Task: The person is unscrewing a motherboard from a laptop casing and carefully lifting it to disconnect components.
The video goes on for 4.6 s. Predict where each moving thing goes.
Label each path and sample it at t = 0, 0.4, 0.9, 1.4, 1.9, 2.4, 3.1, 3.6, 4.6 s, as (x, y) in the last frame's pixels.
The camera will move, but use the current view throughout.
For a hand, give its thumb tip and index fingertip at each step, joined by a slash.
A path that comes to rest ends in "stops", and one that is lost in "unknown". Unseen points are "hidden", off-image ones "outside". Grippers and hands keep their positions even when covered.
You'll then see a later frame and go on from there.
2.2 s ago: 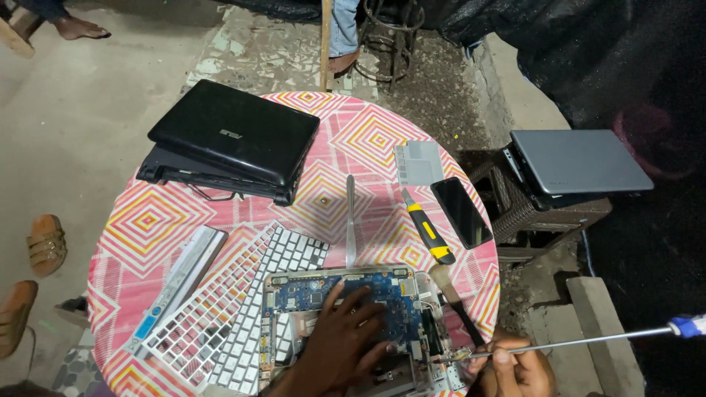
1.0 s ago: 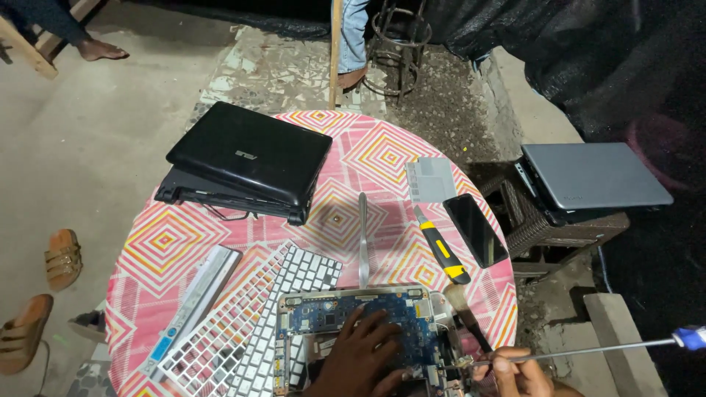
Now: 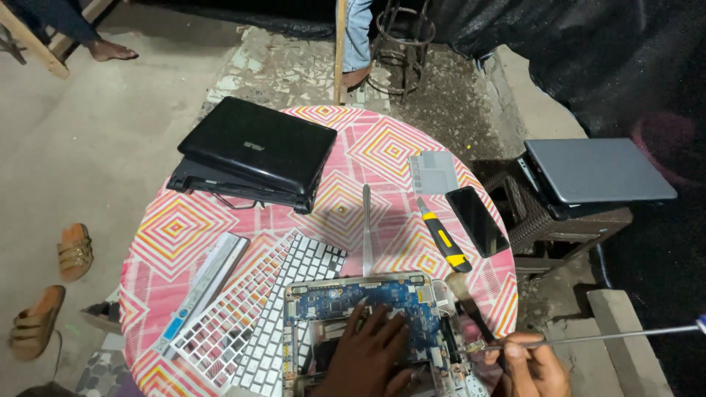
long screwdriver with blue and white handle: (612, 336) (613, 345) (589, 344) (597, 363) (600, 370) (585, 339) (575, 332) (572, 337) (560, 319)
open laptop casing with blue motherboard: (375, 336) (367, 352) (366, 346) (365, 347) (365, 344) (365, 343) (365, 344) (367, 340) (393, 346)
left hand: (415, 374)/(409, 329) (401, 354)/(407, 333) (409, 357)/(405, 331) (409, 356)/(407, 329) (409, 355)/(408, 331) (409, 354)/(408, 328) (408, 353)/(408, 327) (414, 353)/(413, 324) (497, 327)/(488, 323)
right hand: (509, 342)/(501, 345) (505, 349)/(503, 344) (479, 339)/(483, 345) (489, 360)/(495, 361) (494, 362)/(501, 372) (481, 337)/(479, 337) (474, 333)/(476, 335) (463, 327)/(486, 354) (478, 341)/(484, 352)

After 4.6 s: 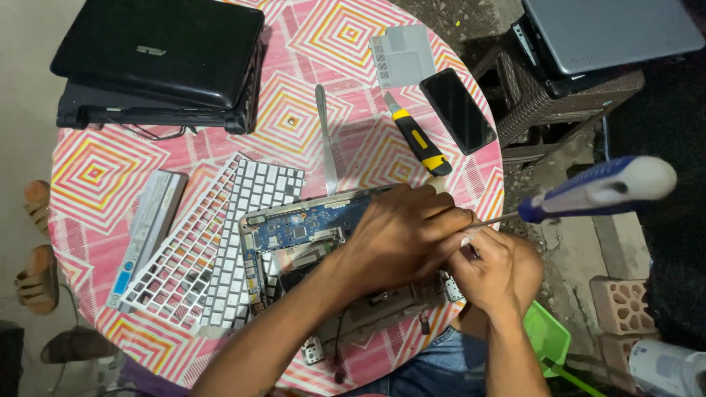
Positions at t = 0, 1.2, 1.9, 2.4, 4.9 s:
long screwdriver with blue and white handle: (546, 206) (571, 235) (562, 220) (552, 209) (522, 260)
left hand: (465, 232)/(456, 228) (469, 241)/(458, 244) (469, 240)/(459, 240) (479, 235)/(458, 238) (379, 281)/(373, 247)
right hand: (454, 242)/(460, 252) (446, 246)/(455, 265) (452, 249)/(455, 261) (457, 250)/(462, 256) (519, 252)/(523, 244)

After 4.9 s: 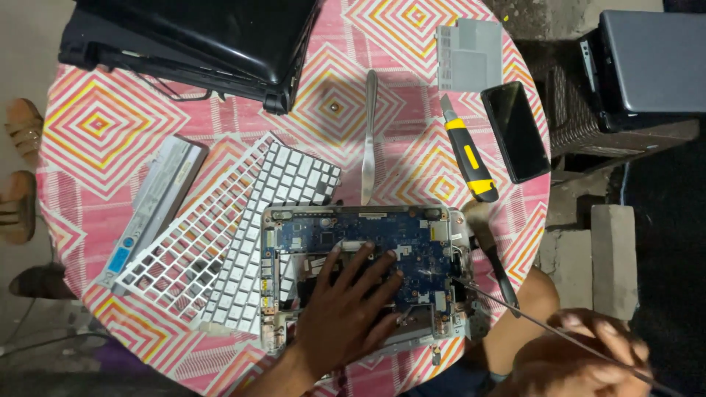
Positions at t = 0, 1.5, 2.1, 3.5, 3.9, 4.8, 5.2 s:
long screwdriver with blue and white handle: (585, 346) (498, 254) (500, 208) (510, 232) stops
open laptop casing with blue motherboard: (364, 285) (345, 298) (358, 285) stops
left hand: (402, 317)/(402, 277) (373, 340)/(371, 313) (383, 325)/(368, 309) (349, 311)/(361, 305) (352, 325)/(364, 306) (378, 334)/(368, 318) (380, 333)/(368, 320)
right hand: (587, 341)/(584, 324) (429, 273)/(424, 288) (412, 272)/(405, 280) (411, 273)/(412, 281) (416, 269)/(416, 275) (426, 269)/(426, 279) (425, 270)/(427, 280)

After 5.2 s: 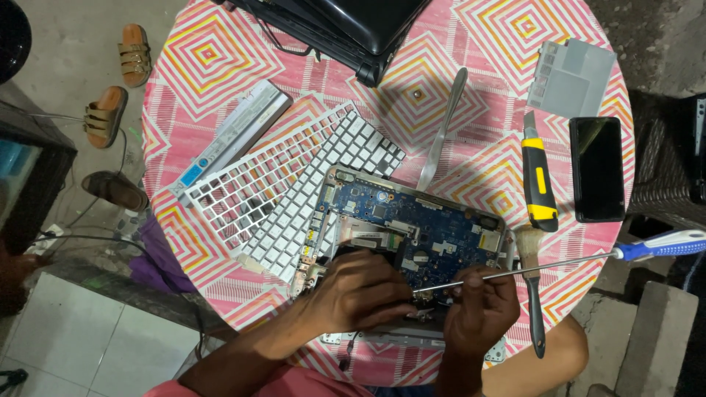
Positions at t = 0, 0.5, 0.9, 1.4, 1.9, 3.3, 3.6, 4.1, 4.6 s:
long screwdriver with blue and white handle: (576, 260) (575, 258) (581, 268) (580, 277) (578, 265) (570, 284) (570, 285) stops
left hand: (420, 311)/(410, 297) (417, 309)/(408, 297) (413, 301)/(413, 294) (411, 295)/(411, 294) (413, 303)/(413, 299) (404, 272)/(389, 273) (403, 272)/(387, 272) (400, 267)/(385, 273) (402, 272)/(391, 276)
right hand: (473, 272)/(470, 283) (471, 272)/(470, 283) (470, 272)/(467, 281) (469, 272)/(462, 283) (469, 273)/(463, 284) (494, 274)/(482, 275) (495, 276)/(483, 275) (492, 278)/(481, 275) (491, 281)/(479, 280)

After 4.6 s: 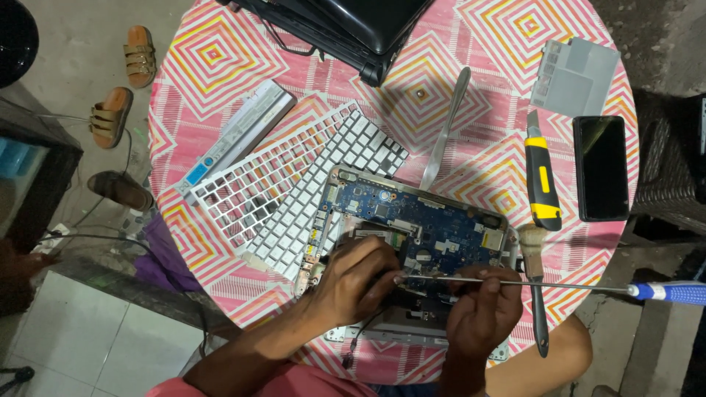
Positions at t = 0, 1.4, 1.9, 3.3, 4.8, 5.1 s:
long screwdriver with blue and white handle: (576, 288) (544, 281) (549, 276) (551, 266) (628, 307) (629, 305)
open laptop casing with blue motherboard: (407, 265) (405, 264) (405, 257) (405, 250) (420, 255) (422, 254)
left hand: (405, 269)/(394, 273) (408, 352)/(421, 341) (409, 319)/(425, 299) (411, 305)/(427, 294) (421, 289)/(423, 227) (418, 281)/(425, 224)
right hand: (494, 279)/(481, 278) (492, 273)/(482, 278) (482, 269)/(476, 273) (533, 257)/(494, 252) (574, 291)/(564, 292) (578, 286)/(563, 289)

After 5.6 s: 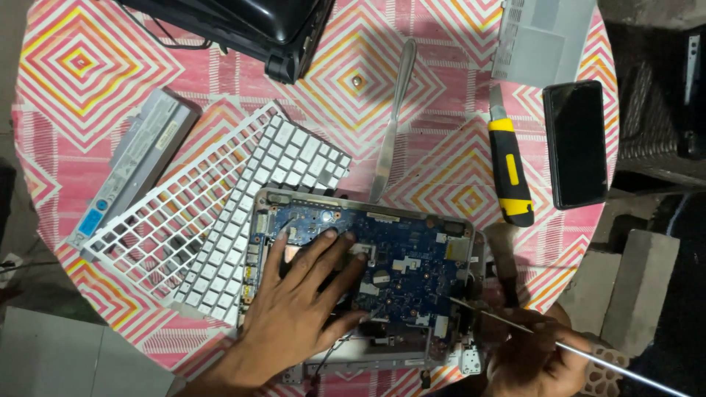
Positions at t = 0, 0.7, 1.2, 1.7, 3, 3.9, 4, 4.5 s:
long screwdriver with blue and white handle: (596, 360) outside outside outside (637, 389) (632, 367) (633, 367) (624, 389)
open laptop casing with blue motherboard: (362, 287) (331, 302) (331, 299) stops
left hand: (368, 314)/(363, 258) (344, 326)/(341, 274) (343, 326)/(340, 272) (343, 325)/(341, 271) (343, 324)/(342, 271) (340, 323)/(339, 271) stops
right hand: (551, 329)/(537, 329) (511, 341)/(515, 331) (493, 333)/(497, 331) (493, 329)/(500, 325) (469, 303)/(479, 318) (478, 314)/(481, 298) (478, 310)/(481, 303) (481, 309)/(486, 304)

